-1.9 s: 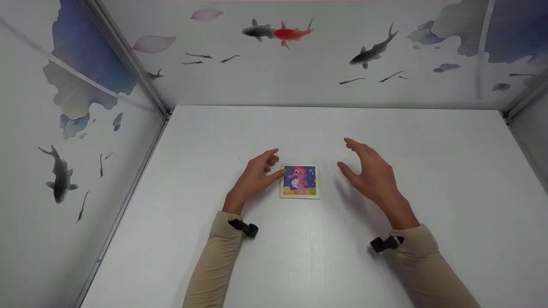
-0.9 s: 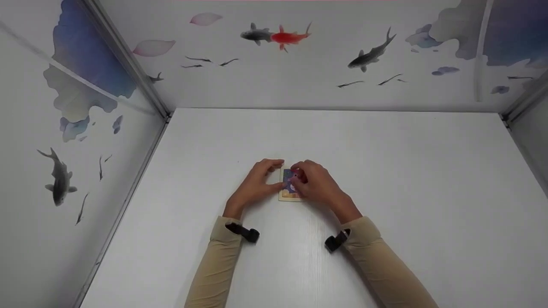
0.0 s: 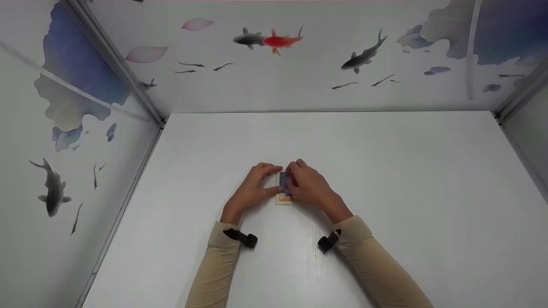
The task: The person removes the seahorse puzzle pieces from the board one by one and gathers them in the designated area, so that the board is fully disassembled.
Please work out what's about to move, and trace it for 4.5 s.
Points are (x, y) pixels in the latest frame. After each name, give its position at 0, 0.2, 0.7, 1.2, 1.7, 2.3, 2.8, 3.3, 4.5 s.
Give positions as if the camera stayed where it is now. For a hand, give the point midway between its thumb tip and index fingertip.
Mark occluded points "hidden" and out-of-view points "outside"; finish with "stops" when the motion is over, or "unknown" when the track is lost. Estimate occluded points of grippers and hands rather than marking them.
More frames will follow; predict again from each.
teal-blue corner puzzle piece: (283, 177) (283, 177) (284, 177) (284, 177) (284, 176) (284, 176) (284, 176) (285, 176) (321, 175)
right hand: (291, 179) (291, 178) (289, 179) (289, 178) (290, 178) (290, 178) (291, 177) (291, 177) (327, 177)

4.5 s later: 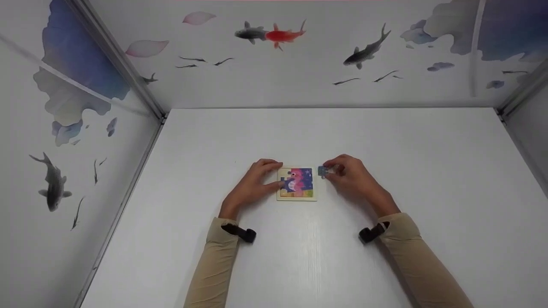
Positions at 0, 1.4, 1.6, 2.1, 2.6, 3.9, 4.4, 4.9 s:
pink seahorse head puzzle piece: (296, 174) (296, 173) (296, 173) (295, 173) (295, 172) (321, 168) (337, 172) (337, 172)
right hand: (328, 173) (300, 174) (300, 176) (299, 173) (300, 173) (325, 170) (341, 173) (340, 173)

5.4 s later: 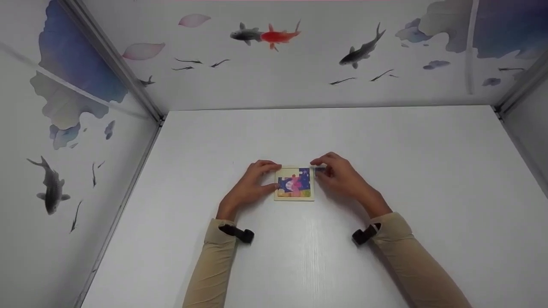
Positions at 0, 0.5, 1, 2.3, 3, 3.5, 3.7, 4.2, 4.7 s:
dark blue corner puzzle piece with bubbles: (305, 173) (304, 173) (305, 174) (308, 171) (346, 166) (349, 172) stops
right hand: (318, 171) (307, 175) (307, 177) (310, 173) (350, 169) (355, 173) (354, 173) (344, 168) (294, 182)

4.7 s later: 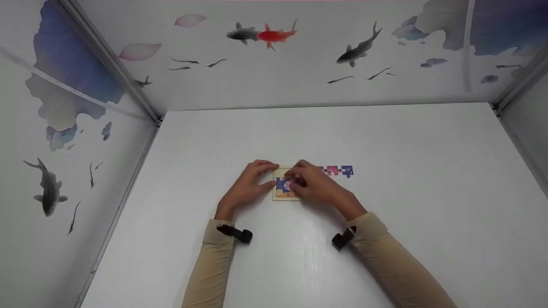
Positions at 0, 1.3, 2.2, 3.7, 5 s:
blue edge puzzle piece with pale fin tip: (281, 184) (281, 184) (317, 183) (316, 181) hidden
right hand: (292, 182) (285, 182) (322, 186) (311, 184) (293, 184)

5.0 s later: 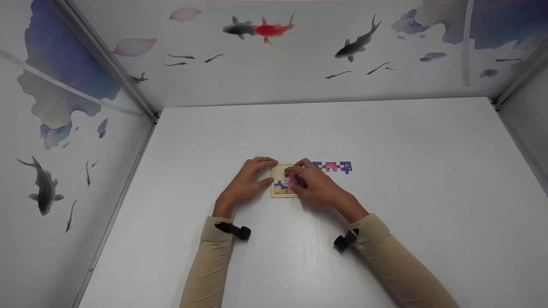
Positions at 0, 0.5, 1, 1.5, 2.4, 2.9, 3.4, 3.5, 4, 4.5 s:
pink and white seahorse belly puzzle piece: (291, 181) (291, 180) (292, 180) (291, 180) (312, 172) (334, 175) (334, 176) (334, 176) (330, 179) (326, 178)
right hand: (292, 180) (290, 179) (290, 179) (291, 180) (312, 171) (341, 176) (341, 178) (341, 178) (336, 180) (329, 180)

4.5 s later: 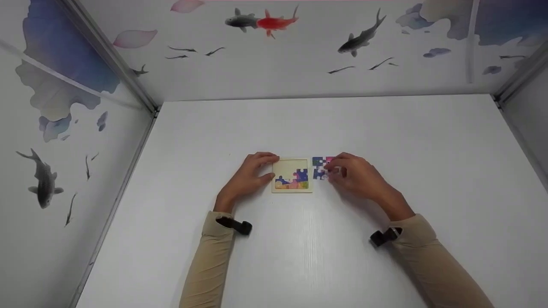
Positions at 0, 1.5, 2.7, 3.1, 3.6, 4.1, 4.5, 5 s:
dark blue edge puzzle piece: (302, 175) (302, 175) (349, 170) stops
right hand: (331, 175) (303, 176) (351, 172) (353, 175) (353, 176) (341, 176) (339, 177) (321, 178)

